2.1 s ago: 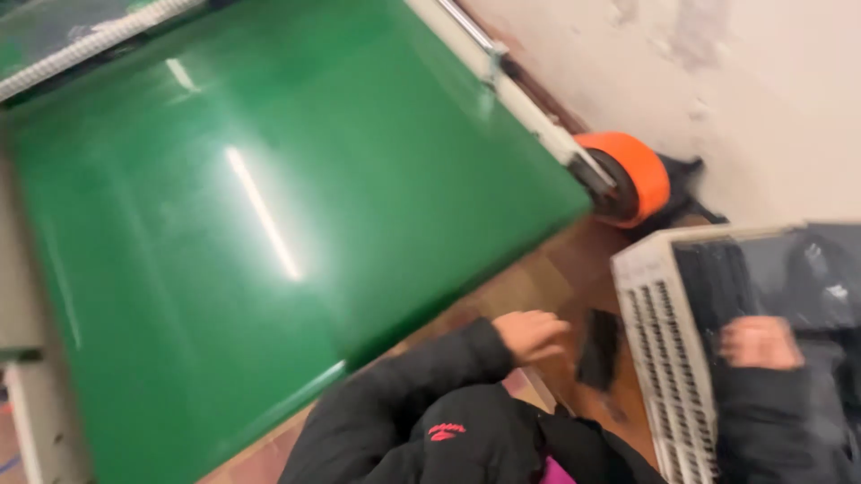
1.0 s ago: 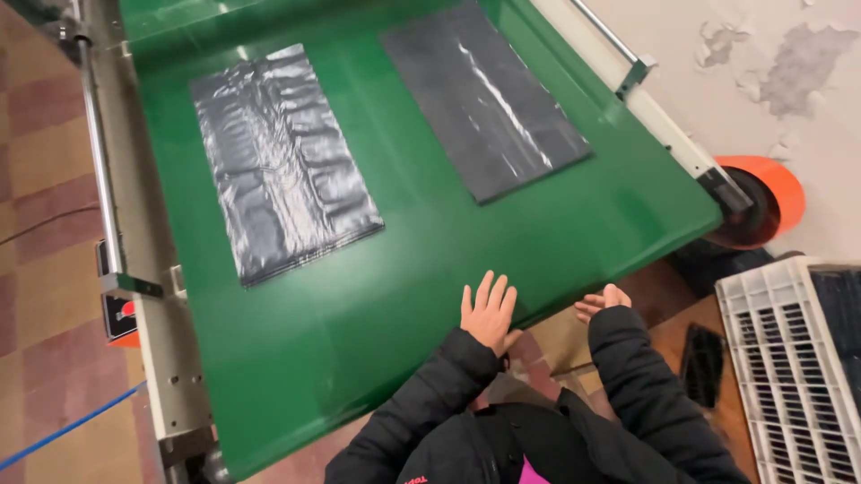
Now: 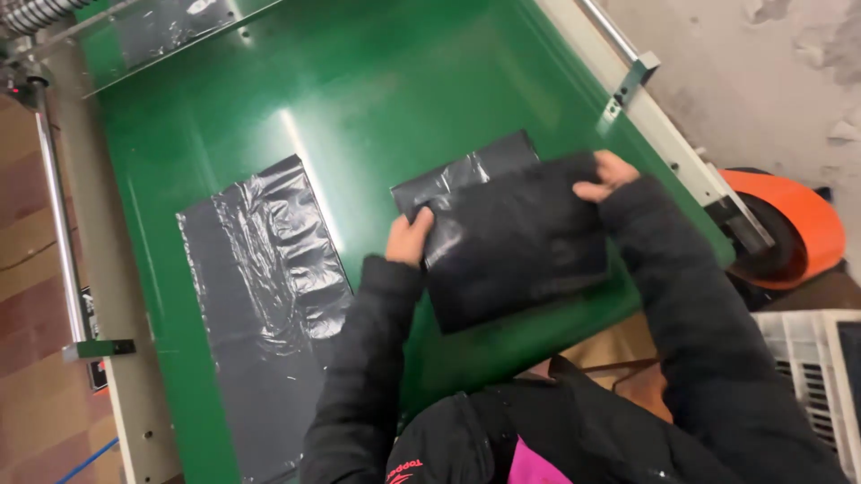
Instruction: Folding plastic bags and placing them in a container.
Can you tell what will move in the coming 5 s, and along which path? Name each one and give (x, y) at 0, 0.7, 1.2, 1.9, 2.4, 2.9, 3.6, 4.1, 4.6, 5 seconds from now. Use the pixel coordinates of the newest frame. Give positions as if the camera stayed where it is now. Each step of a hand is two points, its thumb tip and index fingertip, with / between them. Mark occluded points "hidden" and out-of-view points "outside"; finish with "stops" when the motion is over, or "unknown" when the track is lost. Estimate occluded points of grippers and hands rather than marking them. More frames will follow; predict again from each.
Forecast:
dark gray plastic bag: (509, 235) (519, 192) (515, 210) (538, 246) (534, 259) (573, 228) stops
dark gray plastic bag: (269, 316) (269, 316) (269, 316) (269, 316) (269, 316) (320, 308) (358, 282) (357, 265) (342, 272) (345, 269)
left hand: (430, 211)/(437, 213) (480, 207)/(466, 193) (406, 239)/(441, 233) (518, 278)/(519, 277) (496, 259)/(475, 254) (372, 452)/(345, 399) (275, 336)/(272, 325) (271, 222)/(261, 226) (233, 260)/(288, 247) (276, 299)/(248, 279)
right hand: (577, 190)/(575, 159) (516, 165)/(515, 150) (578, 229)/(567, 224) (522, 323)/(505, 311) (556, 281)/(551, 279) (414, 434)/(384, 386) (431, 285)/(434, 280) (362, 196)/(361, 172) (356, 222)/(337, 215) (394, 267)/(382, 261)

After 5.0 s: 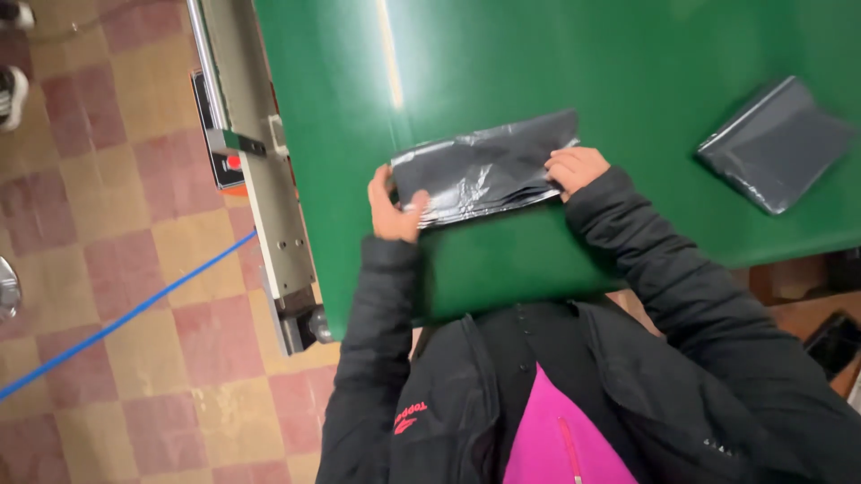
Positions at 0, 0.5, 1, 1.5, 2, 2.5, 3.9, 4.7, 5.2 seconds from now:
dark gray plastic bag: (776, 145) (776, 145) (776, 145) (778, 174) (733, 189) outside hidden hidden hidden
dark gray plastic bag: (484, 171) (555, 190) (581, 202) (831, 195) (815, 211) outside hidden hidden hidden
left hand: (425, 200)/(393, 169) (522, 223)/(520, 229) (561, 187)/(546, 175) (810, 161)/(780, 154) (804, 181)/(781, 173) outside (809, 399)/(808, 386) (646, 219)/(647, 184) (666, 181)/(687, 149)
right hand: (562, 186)/(551, 177) (530, 260)/(514, 251) (589, 226)/(585, 214) outside (843, 218)/outside outside outside (798, 179)/(790, 176) (776, 196)/(779, 180)

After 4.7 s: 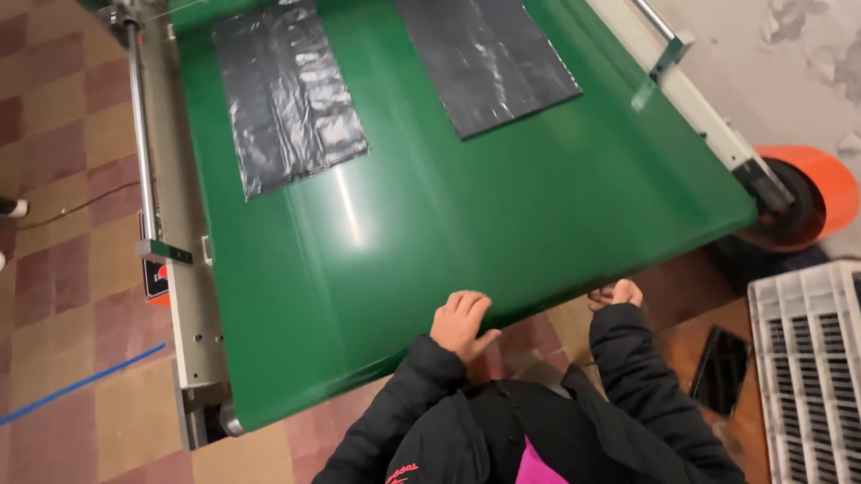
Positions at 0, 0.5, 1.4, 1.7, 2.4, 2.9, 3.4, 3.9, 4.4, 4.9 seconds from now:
dark gray plastic bag: (487, 54) (487, 54) (513, 185) (531, 174) (544, 183) (562, 187) (548, 228) (568, 220) stops
dark gray plastic bag: (289, 94) (289, 94) (289, 94) (289, 94) (289, 94) (289, 94) (289, 94) (289, 94) (300, 275) (337, 241)
left hand: (496, 333)/(488, 300) (511, 295)/(518, 266) (426, 161)/(416, 164) (492, 166)/(483, 153) (448, 185)/(476, 191) (509, 245)/(505, 243) (519, 219)/(501, 221) (474, 337)/(450, 289) (339, 398)/(329, 380) (254, 269)/(254, 264)
right hand: (628, 281)/(625, 278) (613, 297)/(614, 282) (543, 133)/(552, 106) (540, 136)/(541, 111) (596, 198)/(590, 192) (549, 234)/(538, 215) (566, 245)/(555, 236) (523, 311)/(531, 281) (389, 384)/(368, 356) (418, 244)/(421, 238)

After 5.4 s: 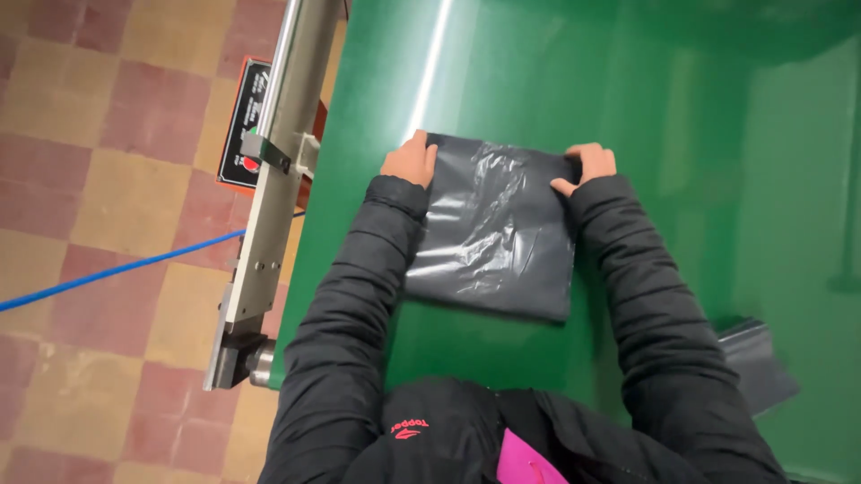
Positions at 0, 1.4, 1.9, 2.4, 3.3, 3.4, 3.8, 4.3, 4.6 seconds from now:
dark gray plastic bag: (753, 366) (753, 366) (753, 366) (763, 343) outside outside outside outside outside
dark gray plastic bag: (494, 229) (504, 288) (564, 288) (770, 355) outside outside outside outside outside
left hand: (437, 148)/(424, 140) (475, 273)/(476, 287) (557, 271)/(550, 263) (758, 322)/(739, 308) outside outside outside outside outside
right hand: (555, 182)/(572, 155) (488, 334)/(480, 313) (569, 299)/(575, 284) (797, 361)/(837, 364) outside outside outside outside outside

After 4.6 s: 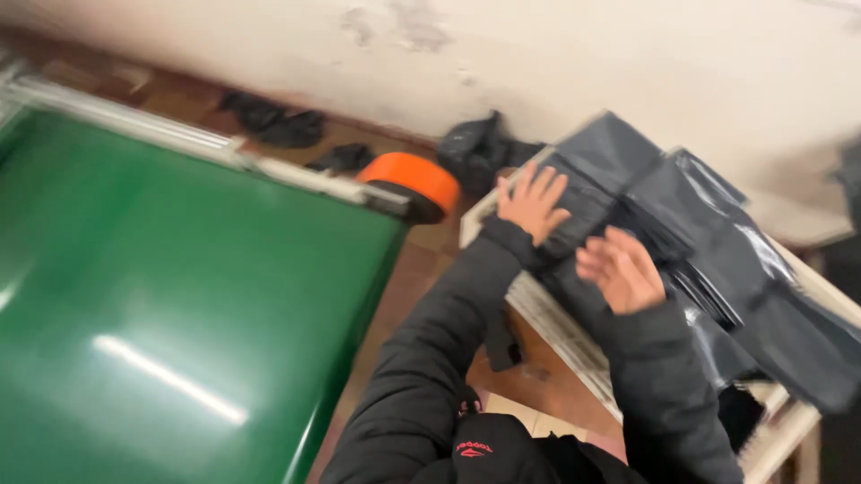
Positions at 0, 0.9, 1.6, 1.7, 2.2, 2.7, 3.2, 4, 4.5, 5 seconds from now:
dark gray plastic bag: hidden (148, 251) (222, 313) (214, 335) (217, 314) (207, 311) (181, 323) (241, 318) (266, 322) (274, 343)
left hand: (564, 213)/(559, 177) (311, 421)/(276, 397) (290, 412)/(281, 398) (267, 440)/(263, 423) (127, 348)/(125, 341) (172, 324)/(148, 317) (122, 381)/(169, 340) (249, 365)/(252, 368) (224, 339)/(220, 347) outside
right hand: (622, 255)/(608, 235) (413, 285)/(418, 285) (409, 299)/(401, 303) (410, 288)/(402, 285) (207, 248)/(200, 232) (222, 259)/(213, 241) (235, 290)/(223, 291) (284, 372)/(264, 376) (312, 311)/(306, 311) outside

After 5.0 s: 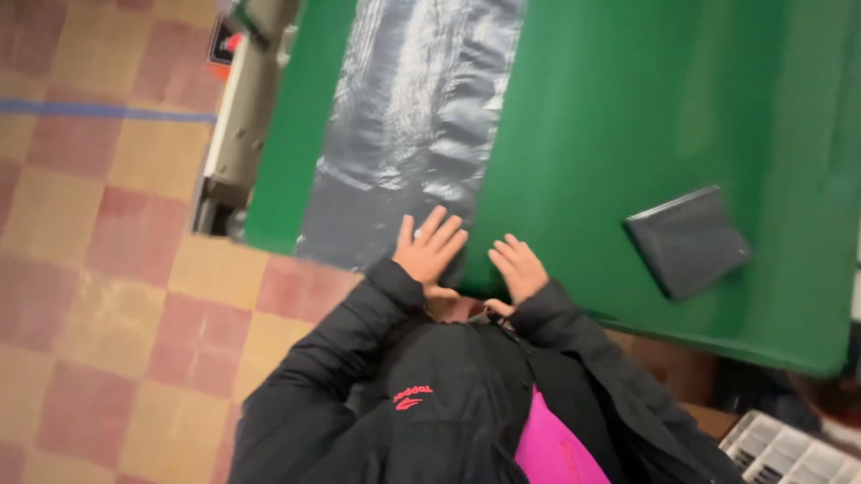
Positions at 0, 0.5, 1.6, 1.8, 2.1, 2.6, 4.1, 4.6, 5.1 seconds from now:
dark gray plastic bag: (687, 242) (687, 242) (687, 242) (687, 242) (687, 242) (687, 242) (722, 196) (691, 241) (706, 296)
dark gray plastic bag: (410, 121) (441, 128) (456, 147) (445, 142) (441, 156) (434, 162) (693, 198) (678, 236) (674, 276)
left hand: (458, 297)/(462, 234) (399, 261)/(404, 247) (414, 58)/(399, 41) (429, 84)/(444, 93) (338, 89)/(385, 107) (363, 183)/(364, 176) (706, 164)/(690, 154) (694, 220)/(704, 185) (687, 279)/(714, 273)
right hand: (488, 297)/(495, 251) (462, 278)/(449, 248) (508, 95)/(528, 75) (495, 83)/(507, 72) (481, 181)/(472, 171) (441, 201)/(429, 176) (759, 210)/(798, 209) (717, 250)/(772, 243) (724, 302)/(799, 272)

